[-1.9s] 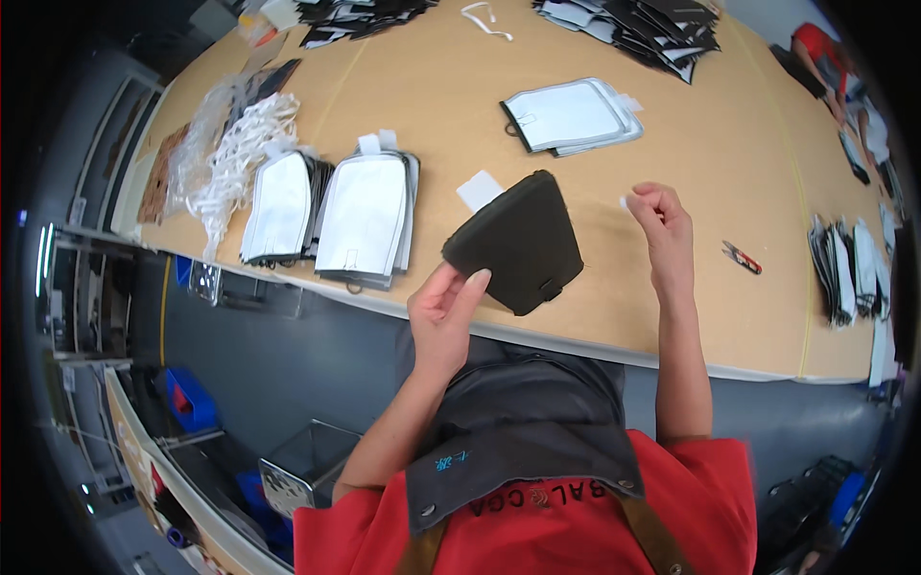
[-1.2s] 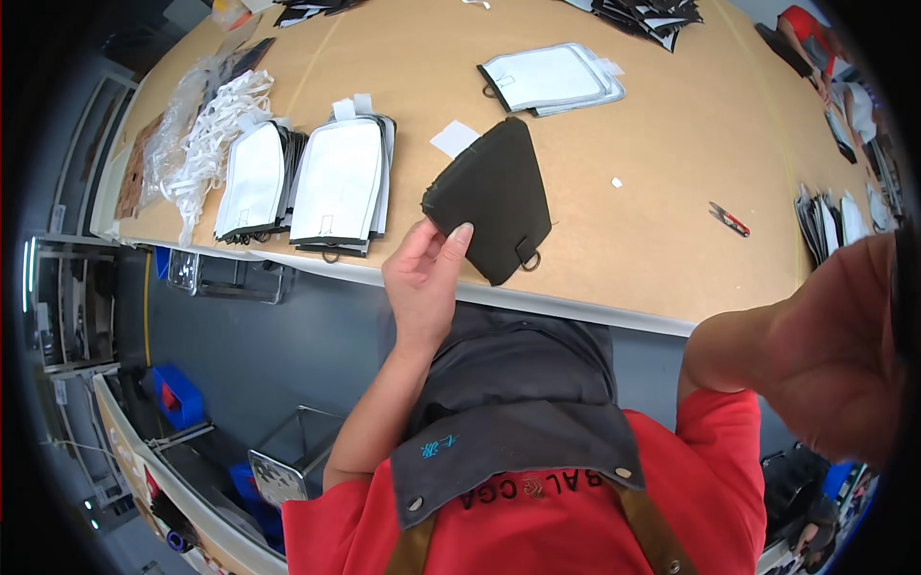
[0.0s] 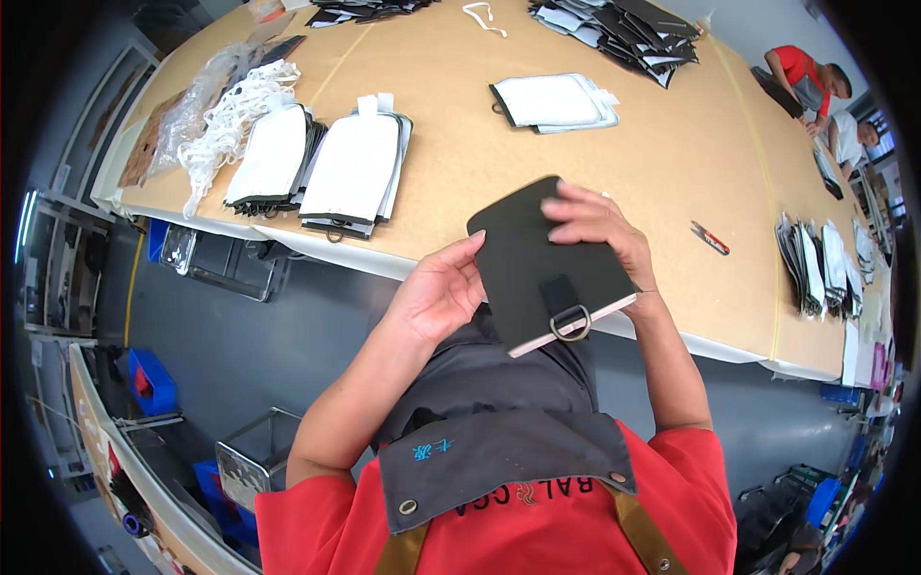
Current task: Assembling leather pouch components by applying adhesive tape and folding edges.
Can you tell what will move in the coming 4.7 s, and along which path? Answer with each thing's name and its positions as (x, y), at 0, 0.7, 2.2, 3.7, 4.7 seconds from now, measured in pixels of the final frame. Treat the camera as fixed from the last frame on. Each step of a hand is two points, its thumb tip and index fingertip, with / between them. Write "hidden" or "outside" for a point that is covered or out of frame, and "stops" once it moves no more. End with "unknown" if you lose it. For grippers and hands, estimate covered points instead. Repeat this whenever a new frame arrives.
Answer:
black leather pouch panel with white lining and D-ring: (547, 267) (512, 259) (598, 253) (524, 221) (516, 234)
pale stiff pattern template: (576, 325) (575, 186) (642, 253) (574, 191) (602, 198)
left hand: (467, 228)/(491, 231) (483, 232)/(481, 207) (606, 274)/(615, 258) (502, 250)/(503, 230) (502, 193)/(494, 165)
right hand: (562, 264)/(561, 218) (612, 193)/(609, 175) (682, 290)/(702, 269) (584, 237)/(585, 190) (610, 235)/(615, 227)

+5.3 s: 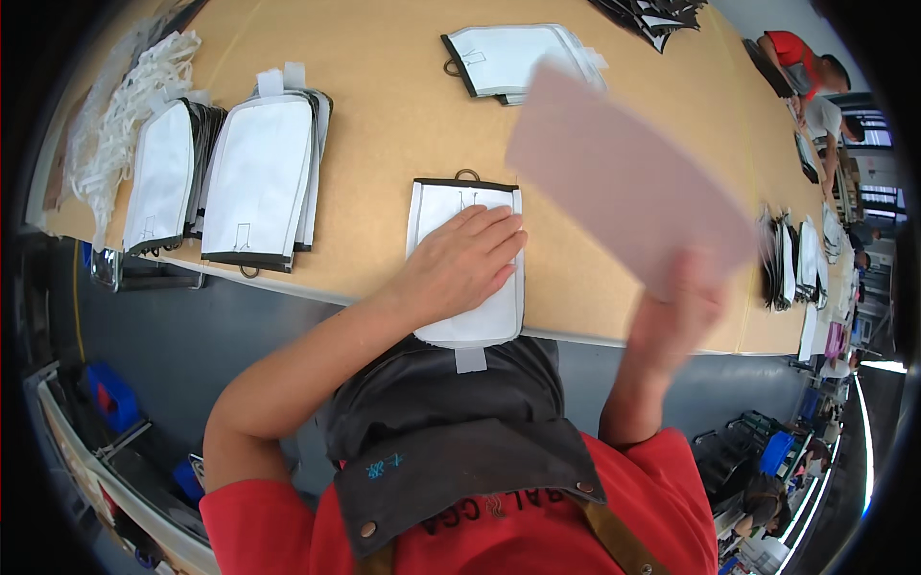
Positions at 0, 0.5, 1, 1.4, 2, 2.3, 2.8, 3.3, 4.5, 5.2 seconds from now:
pale stiff pattern template: (630, 183) (695, 164) (699, 171) stops
left hand: (507, 267)/(522, 237) (505, 268)/(521, 234) (504, 234)/(509, 177) (502, 230)/(510, 170) (509, 238)/(511, 220) (507, 235)/(506, 230) (501, 220)/(490, 217) (499, 210)/(490, 204) (518, 207)/(506, 198) (435, 251)/(434, 212)
right hand: (712, 257)/(713, 231) (693, 173)/(709, 150) (525, 196)/(525, 187) (524, 204)/(529, 198) (534, 235)/(540, 222) (524, 294)/(523, 275) (525, 298)/(514, 270) (526, 301)/(513, 273) (543, 293)/(536, 267) (479, 235)/(452, 209)

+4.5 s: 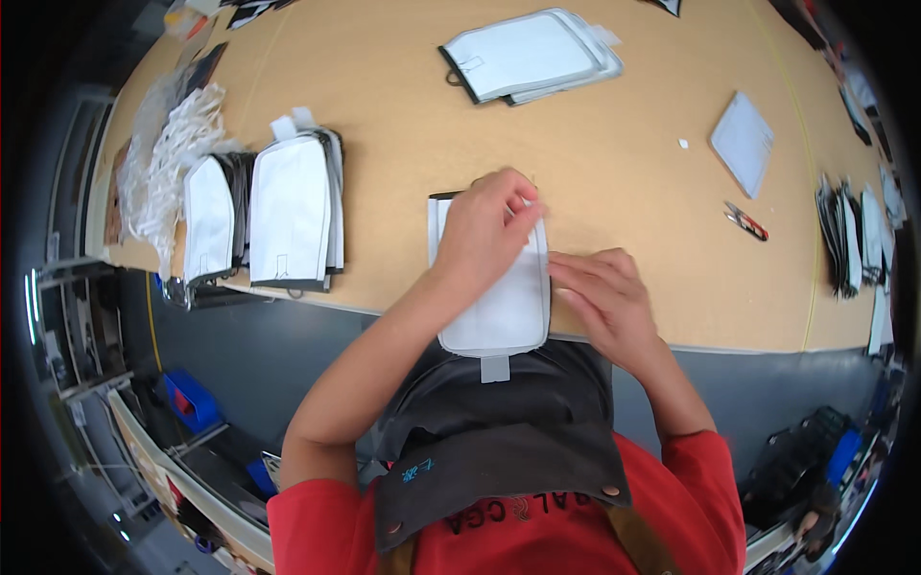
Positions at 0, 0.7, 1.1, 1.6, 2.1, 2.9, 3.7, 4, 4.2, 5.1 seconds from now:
black leather pouch panel with white lining and D-ring: (489, 273) (489, 273) (489, 273) (489, 273) (496, 270) (545, 260) (559, 309) (507, 273) (521, 256) (519, 248)
left hand: (538, 210)/(525, 203) (463, 262)/(455, 226) (467, 266)/(458, 227) (462, 265)/(460, 228) (391, 276)/(407, 260) (427, 286)/(480, 267) (386, 263)/(393, 223) (405, 257)/(408, 235) (456, 226)/(448, 199) (492, 160)/(499, 162)
right hand: (567, 300)/(555, 274) (494, 246)/(464, 224) (495, 229)/(455, 207) (494, 229)/(457, 205) (542, 353)/(525, 302) (654, 183)/(631, 161) (611, 286)/(618, 278) (554, 283)/(552, 251) (517, 184)/(520, 166) (509, 166)/(517, 161)

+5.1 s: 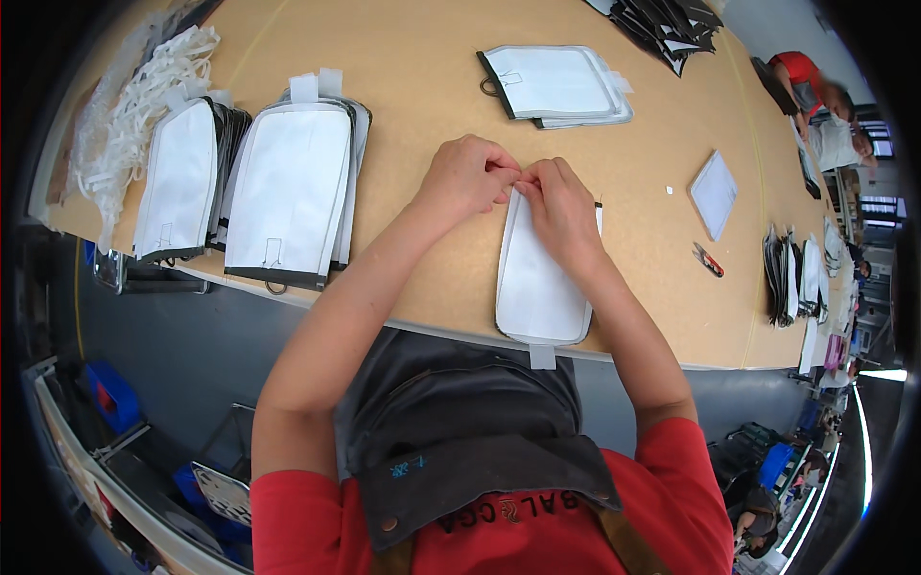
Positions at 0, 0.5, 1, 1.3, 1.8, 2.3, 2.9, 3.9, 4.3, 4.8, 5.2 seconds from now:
white adhesive tape strip: hidden hidden hidden hidden (524, 296) (536, 243) (548, 263) (545, 257) (544, 258) (533, 247) (530, 240)
left hand: (509, 175)/(513, 179) (510, 178)/(511, 180) (511, 178)/(513, 181) (511, 178)/(512, 181) (511, 177)/(512, 180) (509, 251)/(514, 234) (508, 256)/(513, 238) (497, 359)/(513, 324) (498, 361)/(510, 325) (501, 364)/(508, 329) (508, 357)/(512, 310)
right hand: (522, 184)/(531, 181) (526, 197)/(533, 192) (527, 192)/(533, 187) (527, 191)/(534, 187) (546, 348)/(547, 338) (526, 267)/(524, 241) (535, 286)/(533, 281) (516, 288)/(521, 277) (521, 288)/(524, 277) (521, 275)/(533, 270) (523, 264)/(532, 260)

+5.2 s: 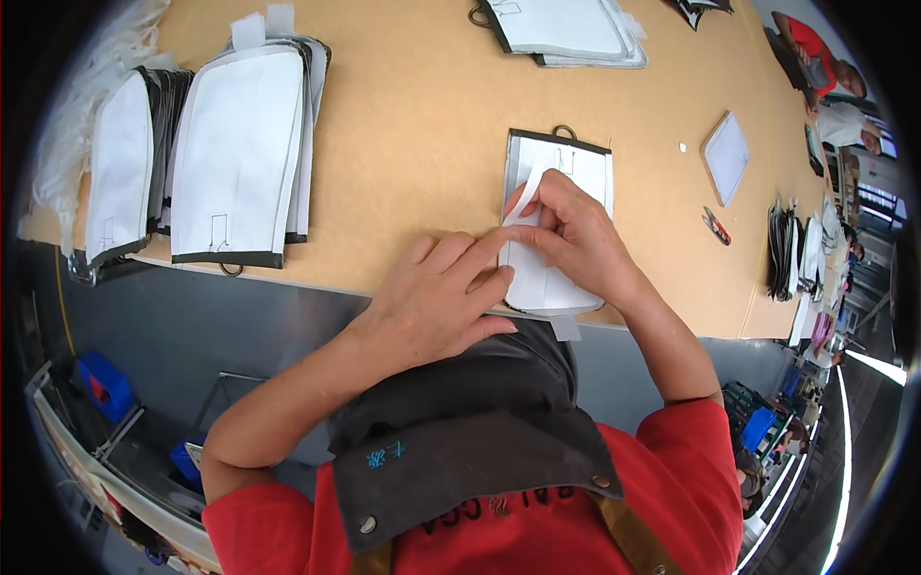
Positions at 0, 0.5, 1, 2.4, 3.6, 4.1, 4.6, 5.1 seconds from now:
black leather pouch panel with white lining and D-ring: (555, 223) (555, 223) (555, 223) (555, 223) (601, 254) (621, 251) (569, 270) (523, 295)
white adhesive tape strip: (525, 194) (519, 184) (517, 165) (509, 164) hidden hidden hidden hidden
left hand: (501, 330)/(505, 277) (501, 330)/(504, 276) (512, 318)/(509, 262) (510, 271)/(516, 224) (545, 321)/(560, 312) (498, 247)/(534, 234) (454, 299)/(454, 273) (419, 326)/(415, 275)
right hand: (517, 223)/(527, 218) (517, 202)/(528, 201) (524, 170)/(533, 166) (519, 135)/(531, 132) (611, 324)/(625, 278) (656, 215)/(646, 174) (636, 236)/(618, 191) (605, 281)/(605, 255)

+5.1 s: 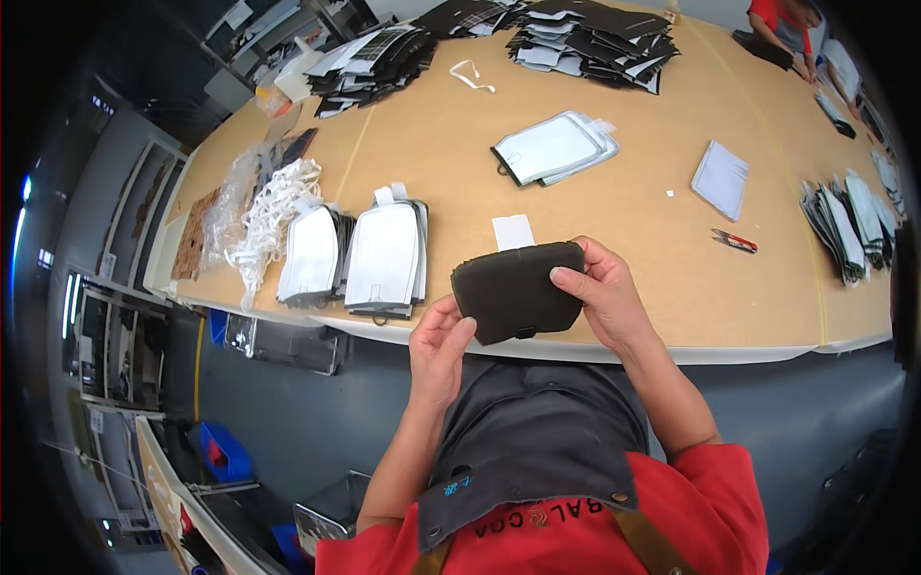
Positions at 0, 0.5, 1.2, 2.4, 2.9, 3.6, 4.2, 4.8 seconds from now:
black leather pouch panel with white lining and D-ring: (518, 292) (523, 298) (493, 262) (511, 266) stops
small white piece: (669, 193) (669, 193) (669, 193) (669, 193) (676, 191) (569, 298) (569, 302) (600, 246)
left hand: (470, 317)/(469, 294) (470, 314)/(469, 290) (422, 277)/(446, 262) (467, 288)/(476, 276) (510, 320)/(507, 299) (549, 307)/(550, 296) stops
right hand: (555, 270)/(558, 260) (565, 287)/(570, 274) (544, 261)/(524, 259) (556, 245)/(542, 243) (674, 191)/(684, 190) (576, 298)/(587, 309) (576, 301)/(588, 309) (598, 251)/(615, 256)

